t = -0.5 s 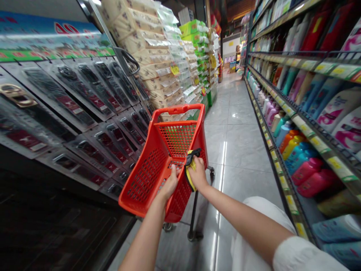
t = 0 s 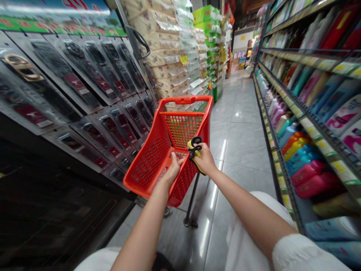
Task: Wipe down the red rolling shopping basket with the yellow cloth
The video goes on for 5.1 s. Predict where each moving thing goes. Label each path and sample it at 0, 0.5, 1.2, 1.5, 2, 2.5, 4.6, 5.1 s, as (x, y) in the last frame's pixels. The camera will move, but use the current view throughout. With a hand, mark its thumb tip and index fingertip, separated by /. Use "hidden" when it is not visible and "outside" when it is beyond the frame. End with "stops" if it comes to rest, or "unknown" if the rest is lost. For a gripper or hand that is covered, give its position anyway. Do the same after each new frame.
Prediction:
red rolling shopping basket: (170, 151) (171, 150) (172, 149) (172, 149) (174, 146) (176, 145) (179, 142) (180, 141)
yellow cloth with black trim: (195, 151) (183, 167) (195, 163) (173, 199) (197, 154) (198, 157) (200, 157) (197, 165)
left hand: (173, 151)/(194, 157) (165, 153)/(191, 160) (175, 153)/(194, 157) (175, 152)/(193, 157) (181, 152)/(193, 154) (183, 152)/(193, 152) (193, 148)/(199, 152) unknown
right hand: (193, 155)/(190, 148) (187, 173)/(180, 165) (192, 162)/(189, 157) (179, 206)/(173, 201) (193, 154)/(195, 146) (200, 151)/(200, 146) (201, 152)/(202, 148) unknown

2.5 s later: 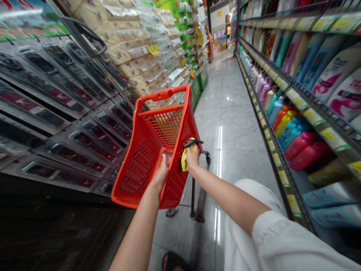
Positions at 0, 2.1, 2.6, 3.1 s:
red rolling shopping basket: (159, 149) (161, 145) (162, 144) (163, 143)
yellow cloth with black trim: (187, 156) (188, 155) (186, 165) (183, 177)
left hand: (167, 155)/(179, 152) (177, 149)/(187, 151) unknown

